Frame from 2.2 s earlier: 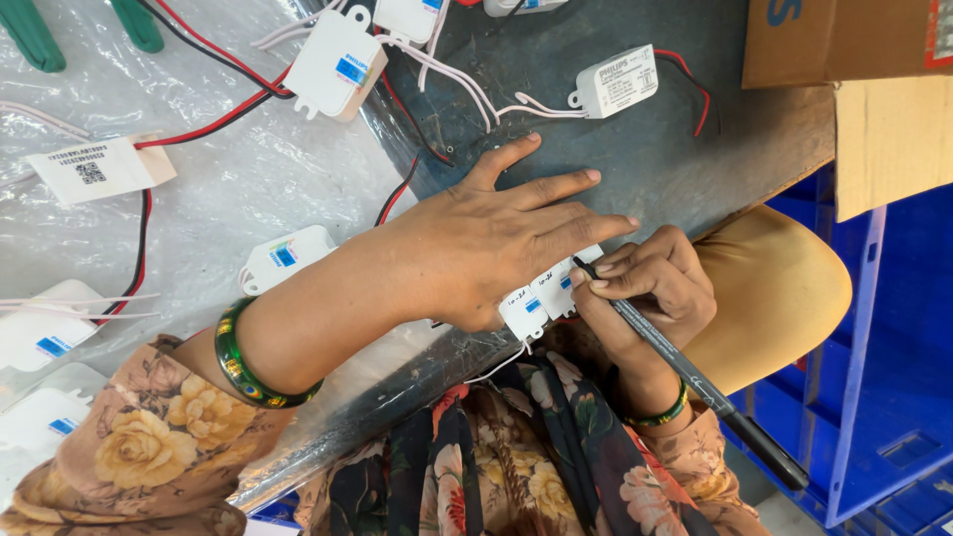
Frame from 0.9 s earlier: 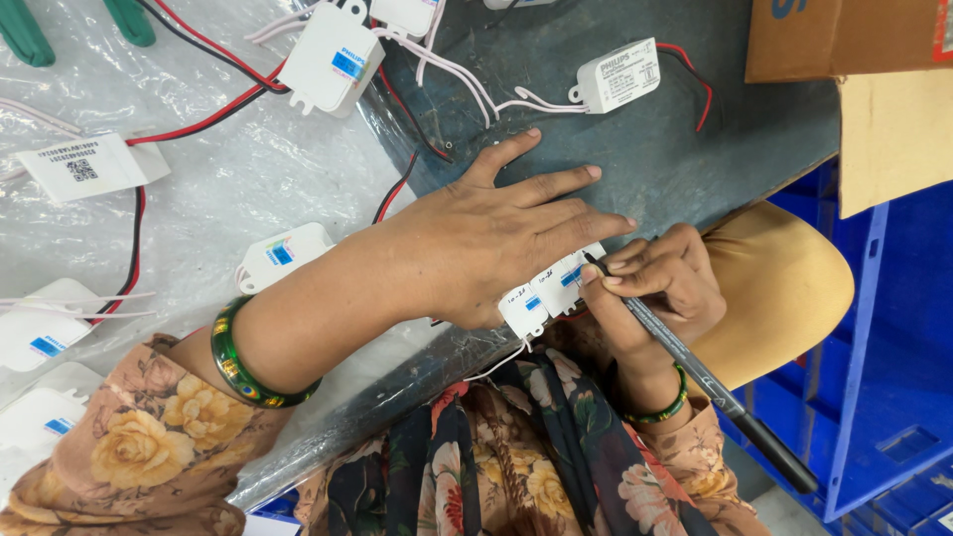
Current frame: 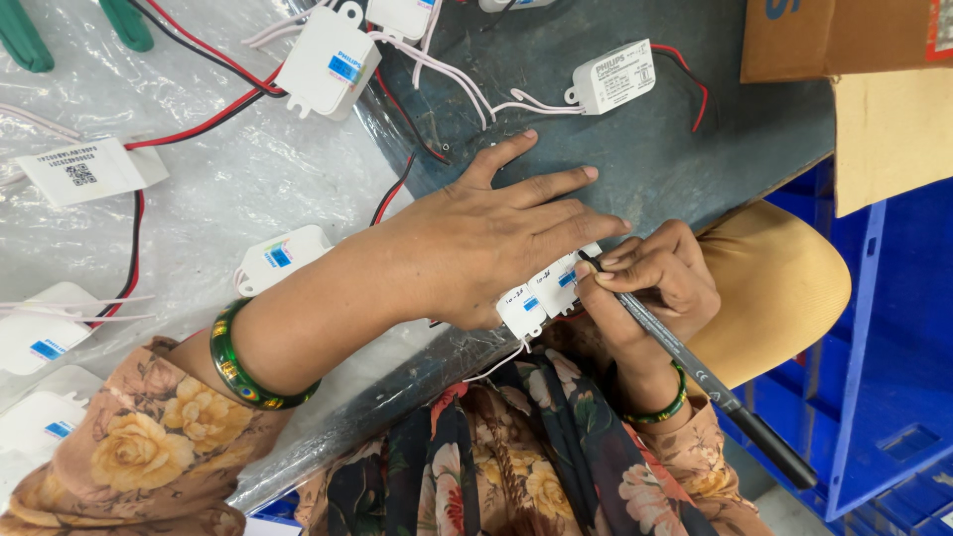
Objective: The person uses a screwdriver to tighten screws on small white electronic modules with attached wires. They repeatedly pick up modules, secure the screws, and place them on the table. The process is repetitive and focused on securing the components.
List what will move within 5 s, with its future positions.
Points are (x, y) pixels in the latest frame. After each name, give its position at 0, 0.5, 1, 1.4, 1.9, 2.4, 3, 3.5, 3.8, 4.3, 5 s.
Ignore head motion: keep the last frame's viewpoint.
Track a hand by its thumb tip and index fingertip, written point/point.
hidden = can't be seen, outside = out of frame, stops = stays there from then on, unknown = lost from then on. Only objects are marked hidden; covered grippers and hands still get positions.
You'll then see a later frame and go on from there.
black marker pen: (695, 369) (696, 366) (697, 366) (700, 367) (700, 365) (706, 369) (823, 363) (910, 416) (887, 415) (882, 422) (857, 388)
bunch of white wired modules: (546, 289) (547, 289) (546, 290) (546, 289) (546, 291) (546, 292) (567, 312) hidden hidden hidden hidden
white wired module: (614, 77) (614, 77) (614, 77) (614, 77) (614, 77) (614, 77) (614, 77) (614, 77) (614, 77) (614, 77) (715, 67)
right hand: (578, 266)/(610, 283) (582, 265)/(611, 281) (581, 264)/(611, 281) (583, 265)/(614, 282) (585, 261)/(616, 280) (591, 263)/(620, 283) (757, 262)/(786, 283) (823, 308)/(860, 327) (803, 312)/(843, 336) (787, 321)/(832, 342) (757, 299)/(801, 321)

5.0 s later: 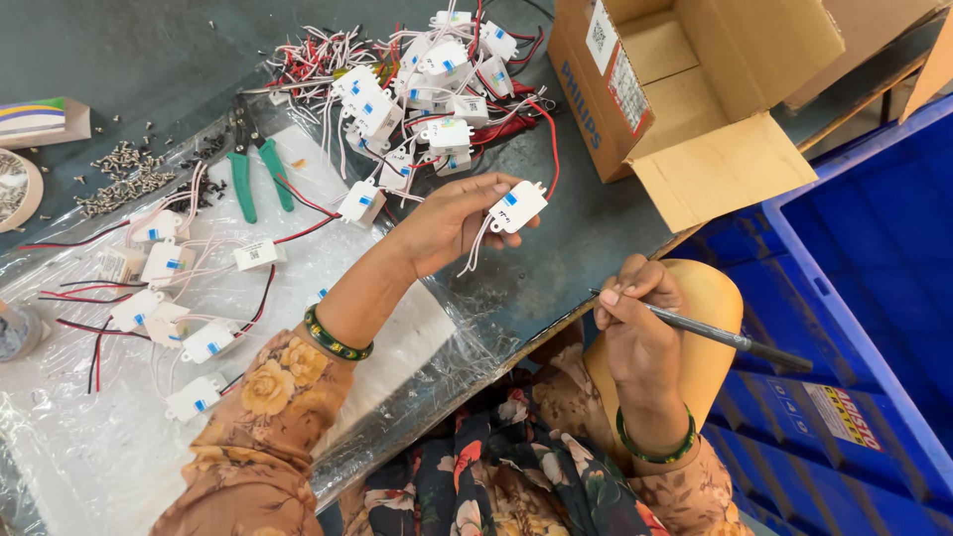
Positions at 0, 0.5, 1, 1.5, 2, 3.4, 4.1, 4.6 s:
black marker pen: (703, 331) (694, 315) (677, 308) (696, 309) (690, 316) (703, 321) (707, 318) (682, 312)
white wired module: (517, 207) (524, 170) (529, 181) stops
white wired module: (362, 203) (362, 203) (362, 203) (439, 247) (328, 269) (520, 266) stops
white wired module: (258, 255) (258, 255) (258, 255) (258, 255) (258, 255) (376, 309) (505, 298) (505, 299)
left hand: (499, 185)/(528, 190) (504, 182)/(506, 153) (373, 217)/(344, 191) (429, 263)/(423, 222) (357, 304)/(324, 247) (402, 305)/(406, 288) (480, 319)/(487, 311) (198, 388)/(177, 357)
right hand: (609, 295)/(633, 297) (605, 285)/(628, 285) (599, 288)/(619, 290) (616, 276)/(637, 275) (614, 291)/(631, 294) (635, 285)/(652, 288) (637, 290)/(653, 293) (634, 299)/(652, 309)

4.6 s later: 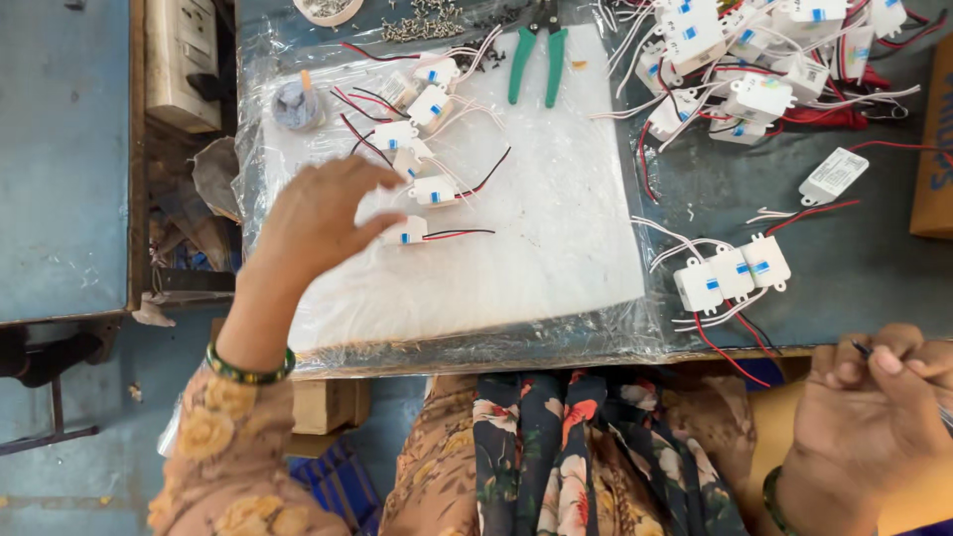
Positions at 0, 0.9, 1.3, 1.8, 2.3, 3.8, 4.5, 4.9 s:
black marker pen: (944, 417) outside outside (929, 441) (875, 450) (763, 443) (771, 444) (773, 445)
white wired module: (764, 262) (778, 277) (772, 304) (767, 311) (758, 319) (738, 321) stops
white wired module: (731, 274) (741, 290) (739, 316) (733, 326) (727, 333) (713, 336) stops
white wired module: (698, 286) (694, 306) (695, 341) (695, 362) (693, 368) (691, 373) stops
left hand: (403, 223)/(400, 188) (662, 327)/(792, 257) (674, 354)/(777, 310) (667, 379)/(784, 303) (665, 371)/(769, 314) (665, 371)/(748, 330) stops
right hand: (875, 368)/(897, 391) (873, 367)/(910, 381) (842, 360)/(879, 373) (818, 352)/(855, 372) (744, 364)/(776, 380) (674, 361)/(700, 372) stops

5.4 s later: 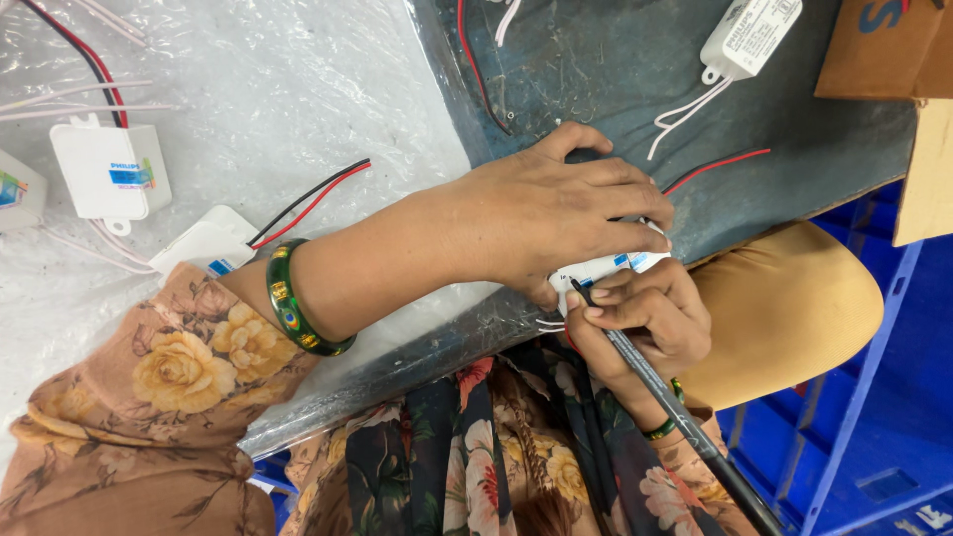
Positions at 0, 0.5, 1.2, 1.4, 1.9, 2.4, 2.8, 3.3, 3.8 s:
black marker pen: (681, 409) (676, 409) (679, 405) (677, 404) (682, 408) (685, 403) (688, 406) (715, 399) (706, 392)
right hand: (575, 294)/(607, 318) (569, 294)/(601, 315) (573, 290)/(604, 311) (572, 290)/(604, 311) (576, 292)/(607, 313) (578, 286)/(608, 308) (581, 287)/(610, 310) (611, 281)/(644, 305) (601, 277)/(633, 298)

